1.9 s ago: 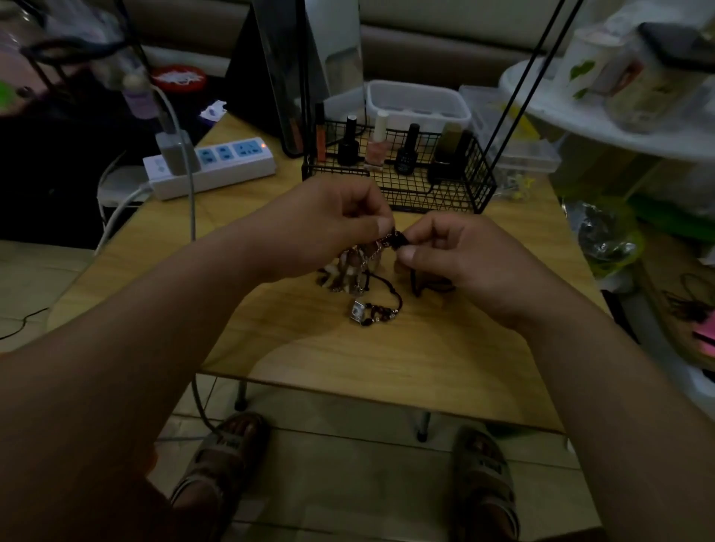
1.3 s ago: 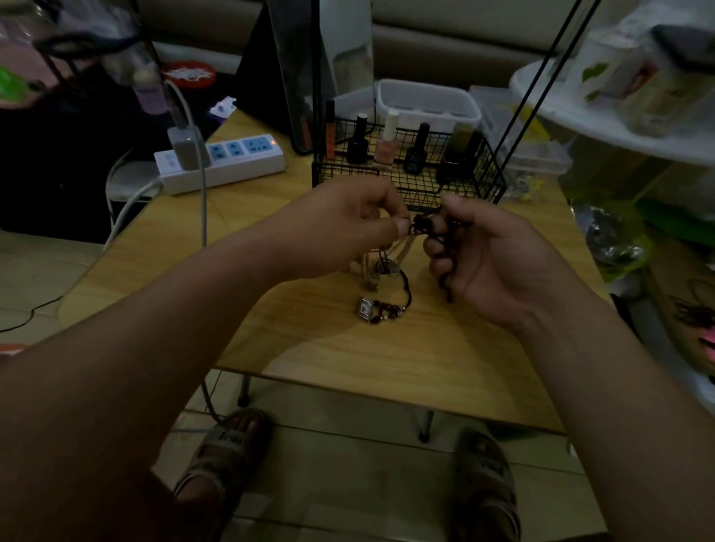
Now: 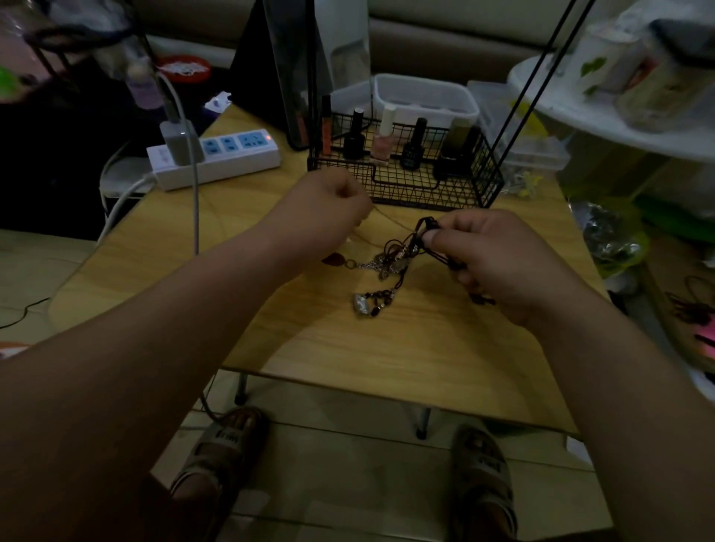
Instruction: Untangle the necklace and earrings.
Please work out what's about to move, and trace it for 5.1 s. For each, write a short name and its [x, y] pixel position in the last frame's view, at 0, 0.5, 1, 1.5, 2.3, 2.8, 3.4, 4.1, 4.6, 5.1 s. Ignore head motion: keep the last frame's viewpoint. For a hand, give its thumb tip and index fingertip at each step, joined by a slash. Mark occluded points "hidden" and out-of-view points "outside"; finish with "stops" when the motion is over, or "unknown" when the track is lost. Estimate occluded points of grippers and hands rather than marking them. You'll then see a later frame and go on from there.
tangled black cord necklaces with charms: [404, 255] [398, 262] [399, 256] [393, 262] [391, 253] [393, 259] [401, 273] [400, 258] [403, 269] [398, 245]
silver chain necklace with brown oval pendant: [374, 262] [374, 267] [370, 263] [369, 266] [369, 262] [376, 273] [383, 279] [384, 275] [391, 280] [379, 270]
left hand: [371, 200]/[373, 207] [410, 228]/[406, 229] [398, 220]/[395, 228] [406, 230]/[396, 226] [393, 180]/[399, 191] [407, 193]/[397, 202] [416, 196]/[407, 197] [398, 210]/[389, 208] [393, 237]/[402, 235] [395, 194]/[404, 205]
right hand: [424, 234]/[420, 245] [419, 224]/[426, 238] [431, 215]/[419, 225] [433, 212]/[432, 215] [447, 218]/[433, 217] [430, 238]/[429, 219] [423, 216]/[414, 236] [437, 216]/[430, 222] [422, 227]/[420, 232] [433, 224]/[421, 235]

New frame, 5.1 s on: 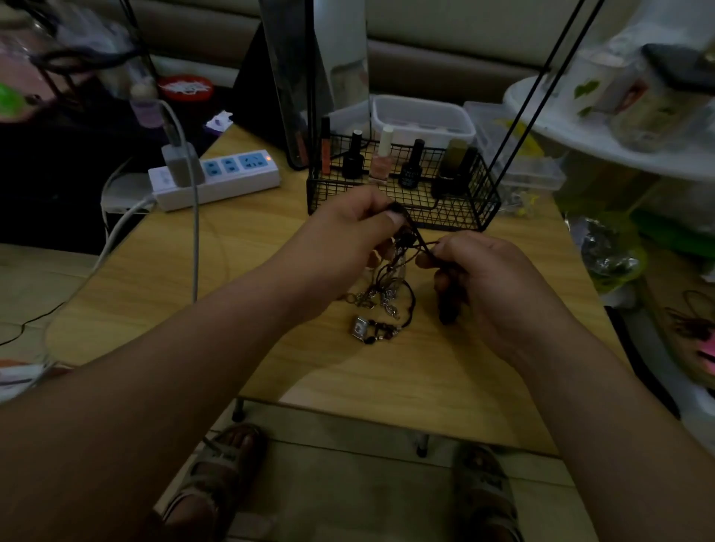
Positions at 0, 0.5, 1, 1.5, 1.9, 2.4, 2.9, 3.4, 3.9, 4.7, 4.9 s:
tangled black cord necklaces with charms: [397, 268] [397, 299] [395, 288] [393, 287] [394, 278] [400, 283] [394, 296] [397, 291] [393, 291] [385, 288] [386, 284]
silver chain necklace with brown oval pendant: [378, 293] [381, 305] [367, 299] [367, 300] [369, 299] [382, 302] [386, 301] [389, 303] [386, 302] [380, 301] [378, 301]
left hand: [393, 218]/[402, 229] [420, 257]/[397, 278] [395, 223]/[411, 239] [394, 222]/[399, 240] [378, 206]/[378, 223] [385, 259]/[384, 243] [404, 246]/[394, 250] [401, 253]/[419, 243] [401, 247]/[397, 257] [388, 252]/[385, 264] [389, 247]/[398, 256]
right hand: [431, 247]/[419, 258] [417, 256]/[419, 271] [421, 260]/[418, 260] [419, 264]/[411, 268] [419, 257]/[408, 257] [429, 256]/[429, 253] [424, 258]/[431, 256] [429, 254]/[431, 253] [426, 249]/[428, 250] [420, 262]/[434, 255] [427, 254]/[437, 235]

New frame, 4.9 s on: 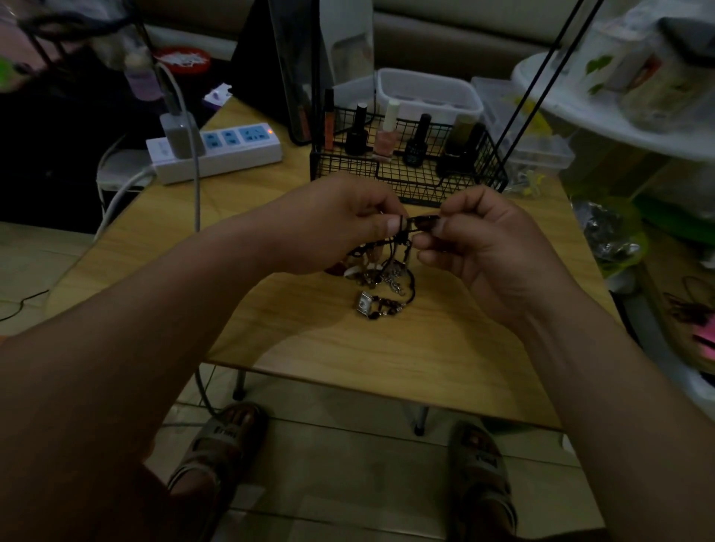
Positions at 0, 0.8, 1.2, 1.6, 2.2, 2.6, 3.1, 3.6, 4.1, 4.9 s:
tangled black cord necklaces with charms: [391, 259] [406, 257] [401, 261] [395, 263] [396, 266] [396, 264] [425, 266] [429, 274] [407, 277] [404, 277]
silver chain necklace with brown oval pendant: [383, 276] [396, 279] [390, 281] [394, 280] [379, 275] [372, 274] [406, 287] [424, 263] [396, 274] [391, 283]
left hand: [395, 221]/[404, 231] [412, 227]/[420, 220] [411, 202]/[402, 215] [403, 225]/[403, 198] [390, 162]/[413, 152] [391, 145]/[408, 117] [335, 128]/[350, 97] [412, 235]/[408, 245] [409, 226]/[410, 247] [410, 241]/[408, 240]
right hand: [434, 229]/[444, 209] [458, 229]/[449, 208] [435, 229]/[428, 210] [457, 231]/[437, 212] [405, 260]/[401, 248] [393, 256]/[397, 232] [418, 247]/[408, 244] [439, 226]/[428, 222] [412, 240]/[422, 236] [437, 221]/[429, 245]

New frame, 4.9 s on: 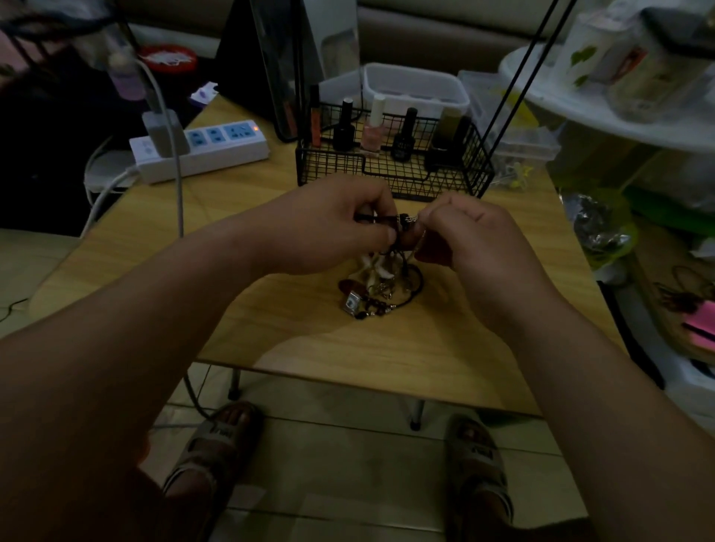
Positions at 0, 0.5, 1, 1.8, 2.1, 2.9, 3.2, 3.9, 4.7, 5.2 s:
tangled black cord necklaces with charms: [391, 270] [407, 265] [387, 281] [410, 275] [415, 273] [394, 271] [395, 254] [362, 250] [383, 226] [360, 221]
silver chain necklace with brown oval pendant: [378, 277] [407, 251] [385, 270] [406, 252] [411, 247] [390, 249] [398, 259] [453, 178] [384, 218] [390, 203]
left hand: [395, 234]/[394, 233] [405, 204]/[396, 239] [386, 208]/[391, 217] [406, 221]/[401, 228] [396, 211]/[395, 229] [386, 216]/[387, 223] [389, 207]/[379, 217] [360, 192]/[339, 207] [377, 171]/[384, 175] [346, 142]/[352, 149]
right hand: [422, 214]/[415, 238] [430, 183]/[442, 220] [384, 235]/[398, 218] [429, 214]/[414, 200] [425, 214]/[409, 211] [428, 216]/[423, 226] [431, 205]/[436, 207] [545, 139]/[545, 121] [384, 250]/[396, 233] [386, 246]/[410, 271]

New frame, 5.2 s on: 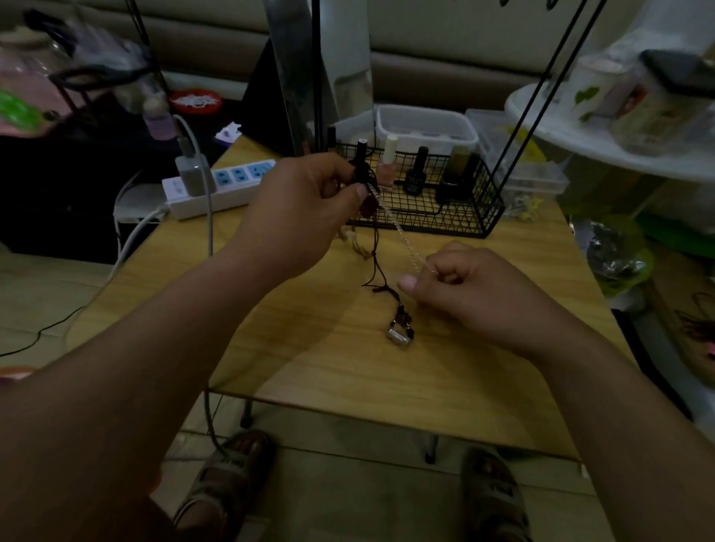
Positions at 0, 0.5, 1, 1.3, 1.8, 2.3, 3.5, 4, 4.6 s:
tangled black cord necklaces with charms: [375, 257] [394, 284] [391, 290] [399, 288] [398, 299] [388, 296] [379, 297] [369, 295] [412, 334]
silver chain necklace with brown oval pendant: [404, 240] [411, 284] [459, 288] [458, 302] [460, 276] [452, 292] [454, 258] [463, 256] [446, 254]
left hand: [362, 185]/[368, 191] [393, 212]/[401, 218] [416, 258]/[411, 233] [401, 236]/[401, 258] [410, 244]/[402, 245] [399, 236]/[408, 232] [380, 202]/[381, 214] [392, 218]/[374, 224] [420, 255]/[434, 235]
right hand: [401, 281]/[424, 306] [412, 226]/[404, 263] [466, 207]/[457, 238] [449, 213]/[427, 228] [459, 218]/[453, 223] [446, 242]/[453, 231] [467, 231]/[471, 246] [467, 200]/[470, 234] [446, 219]/[432, 243]

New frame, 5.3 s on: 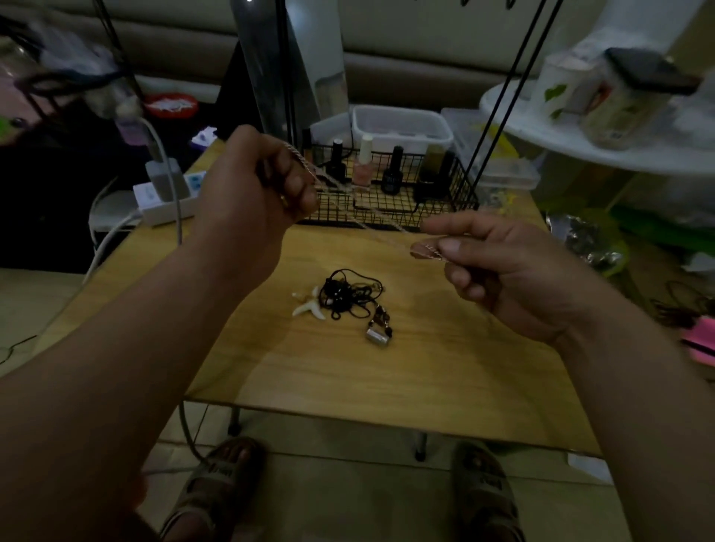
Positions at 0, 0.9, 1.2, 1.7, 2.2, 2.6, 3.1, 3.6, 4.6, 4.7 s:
silver chain necklace with brown oval pendant: [369, 218] [451, 254] [465, 246] [432, 308] [403, 283] [420, 255] [434, 299] [417, 295] [360, 354] [360, 353]
left hand: [280, 153]/[276, 169] [426, 240]/[427, 234] [467, 261]/[464, 258] [470, 264]/[469, 270] [439, 241]/[435, 266] [421, 249]/[435, 274] [450, 273]/[464, 296] [425, 265]/[440, 299] [426, 286]/[430, 268] [430, 280]/[425, 273]
right hand: [443, 251]/[426, 233] [488, 226]/[469, 226] [485, 247]/[470, 234] [503, 249]/[493, 234] [523, 223]/[480, 227] [502, 268]/[483, 249] [487, 286]/[479, 266] [501, 248]/[485, 262] [446, 269]/[435, 277] [441, 265]/[431, 270]

